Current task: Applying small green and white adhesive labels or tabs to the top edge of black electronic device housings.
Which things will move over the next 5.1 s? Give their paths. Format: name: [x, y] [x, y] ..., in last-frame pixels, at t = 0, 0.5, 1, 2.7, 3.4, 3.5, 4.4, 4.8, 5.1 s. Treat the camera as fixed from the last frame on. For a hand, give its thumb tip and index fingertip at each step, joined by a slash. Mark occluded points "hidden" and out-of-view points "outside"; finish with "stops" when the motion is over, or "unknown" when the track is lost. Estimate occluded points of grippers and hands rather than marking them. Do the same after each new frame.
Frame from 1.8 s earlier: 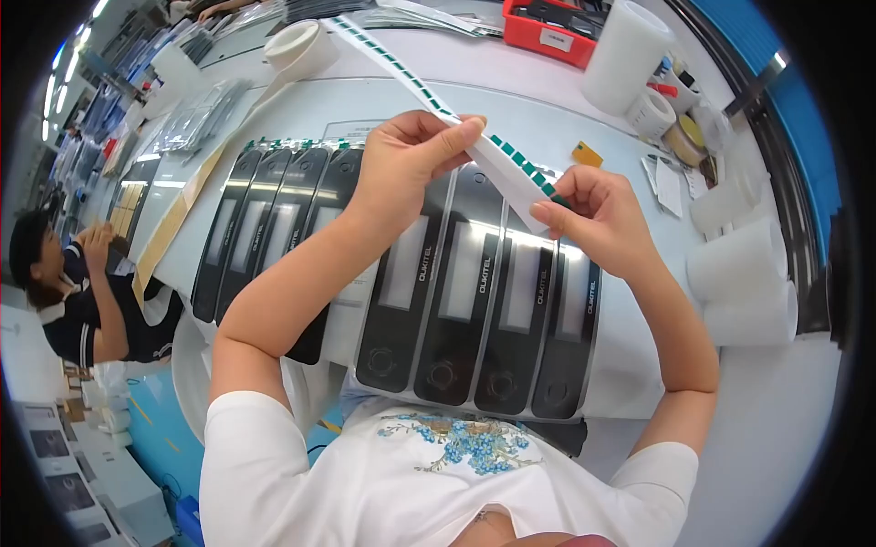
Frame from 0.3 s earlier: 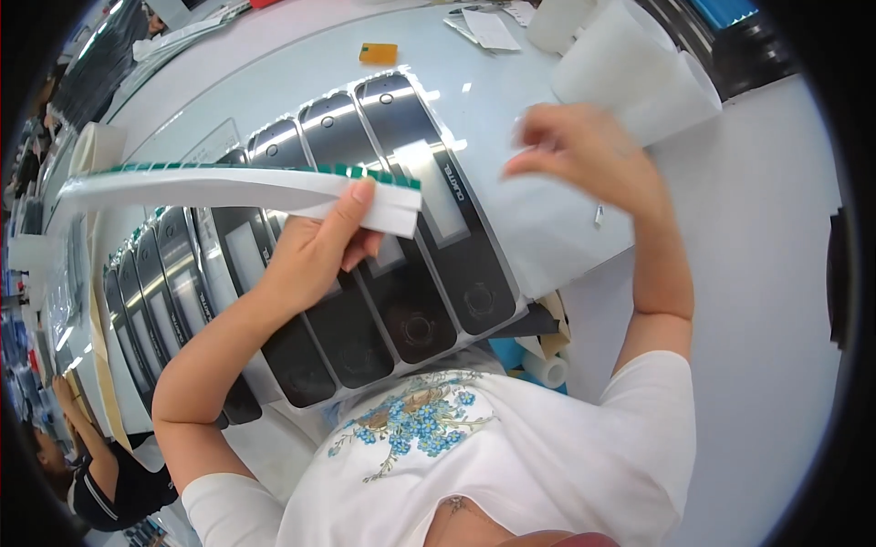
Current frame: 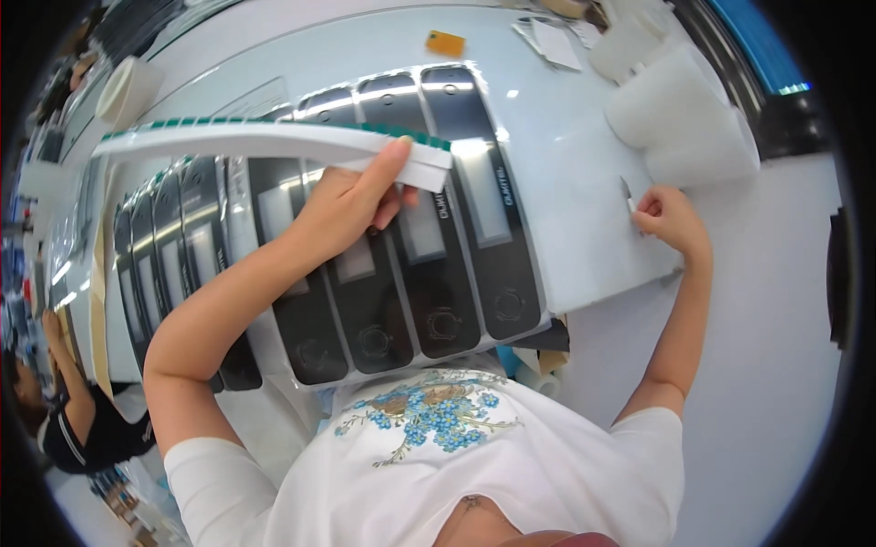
white backing strip with green tabs: [274, 139] [262, 160] [255, 140] [385, 263] [383, 263] [384, 262] [251, 235] [266, 236] [343, 268]
left hand: [403, 142]/[416, 187] [404, 139]/[420, 178] [395, 98]/[404, 143] [422, 137]/[430, 113] [418, 137]/[435, 110] [419, 139]/[418, 120] [366, 107]/[366, 121] [368, 122]/[369, 120] [359, 139]/[367, 116]
right hand: [630, 215]/[645, 215] [443, 148]/[447, 137] [450, 78]/[436, 70] [424, 61]/[443, 71] [424, 65]/[441, 74] [424, 65]/[441, 73] [417, 64]/[427, 71] [402, 56]/[415, 65] [373, 60]/[386, 70]

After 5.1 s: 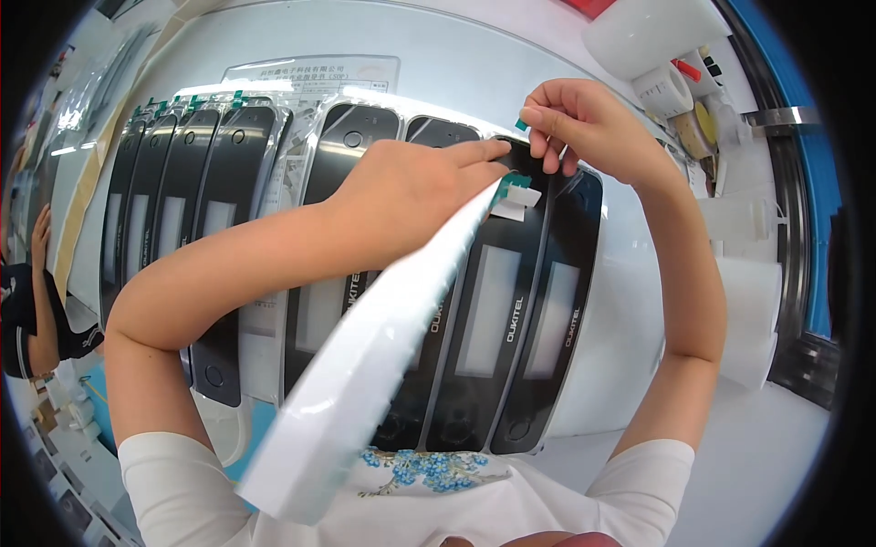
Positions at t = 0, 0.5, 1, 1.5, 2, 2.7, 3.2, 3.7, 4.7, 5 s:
white backing strip with green tabs: [381, 335] [388, 341] [391, 344] [254, 261] [330, 330] [348, 333] [228, 287] [281, 318] [262, 311] [184, 230]
small green adhesive tab: [521, 124] [507, 135] stops
left hand: [464, 197]/[485, 174] [462, 208]/[499, 187] [461, 212]/[496, 187] [464, 169]/[447, 182] [394, 191]/[420, 161] [396, 189]/[425, 162] [397, 147]/[394, 148] [329, 179]/[348, 153] [331, 180]/[342, 152] [296, 189]/[322, 211]
right hand: [526, 113]/[527, 128] [504, 121]/[519, 140] [504, 122]/[515, 138] [545, 171]/[539, 171] [439, 95]/[449, 111] [437, 104]/[449, 115] [435, 133]/[440, 137] [360, 82]/[375, 95] [411, 54]/[419, 66] [620, 169]/[616, 175]

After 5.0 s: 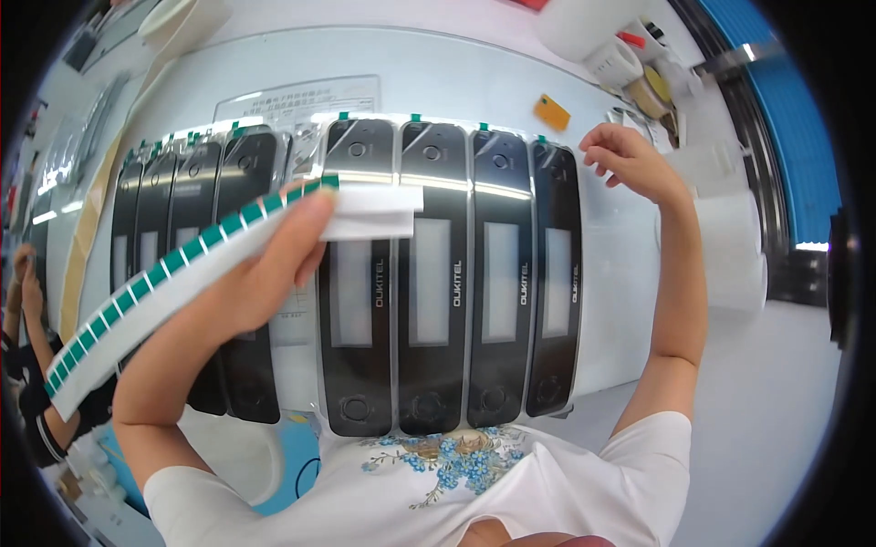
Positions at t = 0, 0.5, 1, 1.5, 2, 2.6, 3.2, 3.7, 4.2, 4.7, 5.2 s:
white backing strip with green tabs: [212, 253] [241, 363] [244, 425] [254, 361] [248, 367] [79, 340] [94, 372] [204, 448] [323, 232] [492, 260] [440, 315]
sheet of four black panels: [458, 278] [454, 278] [443, 283] [451, 260] [463, 270] [232, 282] [193, 267] stops
small orange scraper: [552, 112] [552, 112] [552, 112] [552, 112] [552, 112] [552, 112] [552, 112] [551, 109] [549, 143] [563, 144] [551, 142]
left hand: [319, 200]/[338, 220] [328, 293]/[340, 259] [335, 345]/[359, 311] [380, 366]/[398, 328] [370, 358]/[390, 320] [114, 293]/[151, 293] [98, 291]/[98, 271] [209, 374]/[220, 343] [500, 217]/[479, 216] [495, 191]/[509, 150] [497, 201]/[509, 170]
right hand: [588, 143]/[586, 149] [595, 141]/[588, 155] [580, 148]/[562, 204] [493, 123]/[496, 120] [590, 152]/[590, 137] [347, 78]/[357, 34] [381, 89]/[395, 67] [553, 118]/[562, 103] [555, 155]/[545, 126] [566, 158]/[558, 126] [565, 155]/[550, 126]

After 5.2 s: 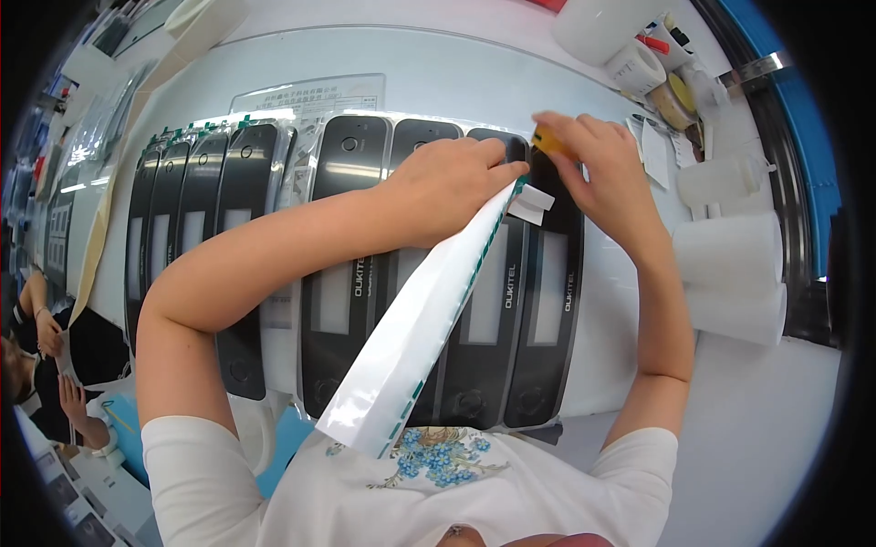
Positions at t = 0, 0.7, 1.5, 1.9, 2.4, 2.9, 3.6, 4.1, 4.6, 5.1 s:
white backing strip with green tabs: [427, 312] [410, 325] [393, 303] [346, 322] [312, 289] [246, 326] [334, 125] [451, 120] [410, 210] [434, 291]
small orange scraper: [549, 141] [492, 125] [424, 114] [401, 115] [350, 112] [330, 122] [625, 200] stops
small green adhesive tab: hidden hidden hidden hidden hidden hidden hidden hidden [567, 226] [582, 157]
left hand: [493, 200]/[508, 170] [442, 189]/[456, 155] [392, 159]/[398, 127] [377, 197]/[388, 161] [328, 164]/[332, 123] [310, 184]/[313, 170] [453, 166]/[452, 202] [529, 165]/[511, 205] [530, 219]/[507, 255] [525, 201]/[542, 187]
right hand: [567, 156]/[551, 125] [510, 132]/[484, 110] [449, 116]/[420, 94] [437, 118]/[406, 101] [383, 107]/[353, 93] [367, 112]/[343, 105] [614, 176]/[605, 155] [574, 205]/[576, 196] [571, 226]/[568, 223] [587, 155]/[589, 166]

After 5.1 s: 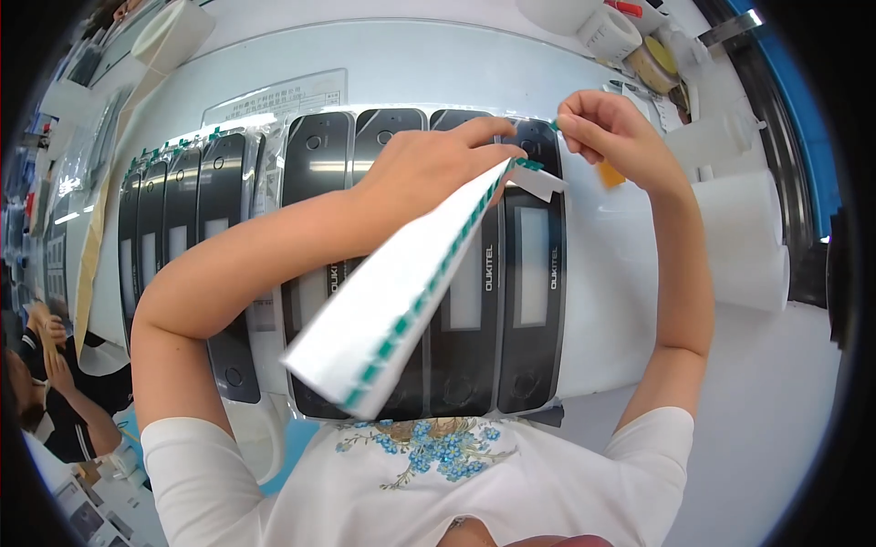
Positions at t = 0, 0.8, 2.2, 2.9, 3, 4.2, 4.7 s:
white backing strip with green tabs: [411, 280] [476, 290] [388, 295] [430, 293] [430, 293] [232, 216] [360, 282]
small green adhesive tab: [554, 126] [511, 114] hidden [505, 112] stops
small green adhesive tab: hidden hidden [459, 93] [443, 104] [442, 104] hidden hidden
small green adhesive tab: hidden hidden hidden hidden hidden [370, 136] [384, 95]
left hand: [497, 178]/[513, 161] [484, 191]/[509, 161] [419, 178]/[437, 145] [426, 186]/[446, 152] [426, 186]/[446, 151] [361, 157]/[363, 197] [351, 179]/[369, 145]
right hand: [559, 123]/[564, 135] [511, 107]/[524, 117] [469, 87]/[482, 101] [447, 100]/[465, 106] [447, 100]/[465, 107] [389, 139]/[408, 137] [379, 86]/[399, 99]

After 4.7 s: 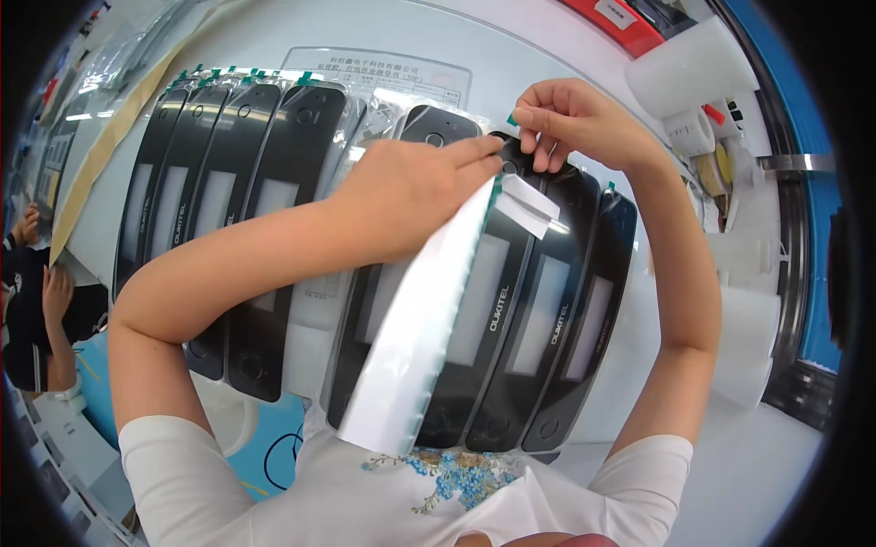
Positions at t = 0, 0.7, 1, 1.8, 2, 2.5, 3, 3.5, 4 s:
white backing strip with green tabs: [431, 301] [432, 313] [348, 107] [335, 269] [343, 290] [327, 274] [312, 259] [336, 270] [319, 305]
small green adhesive tab: hidden hidden hidden [425, 95] [422, 99] [417, 99] [440, 104] [446, 108] hidden
left hand: [455, 193]/[484, 164] [463, 193]/[482, 169] [469, 139]/[466, 181] [410, 174]/[433, 147] [409, 179]/[434, 149] [415, 180]/[433, 149] [419, 308]/[436, 304] [419, 302]/[429, 298] [400, 326]/[421, 300]
right hand: [517, 112]/[523, 130] [513, 114]/[517, 128] [514, 168]/[510, 159] [436, 83]/[445, 102] [434, 92]/[449, 111] [446, 90]/[456, 103] [655, 212]/[651, 220] [636, 204]/[636, 227] [633, 227]/[629, 234]

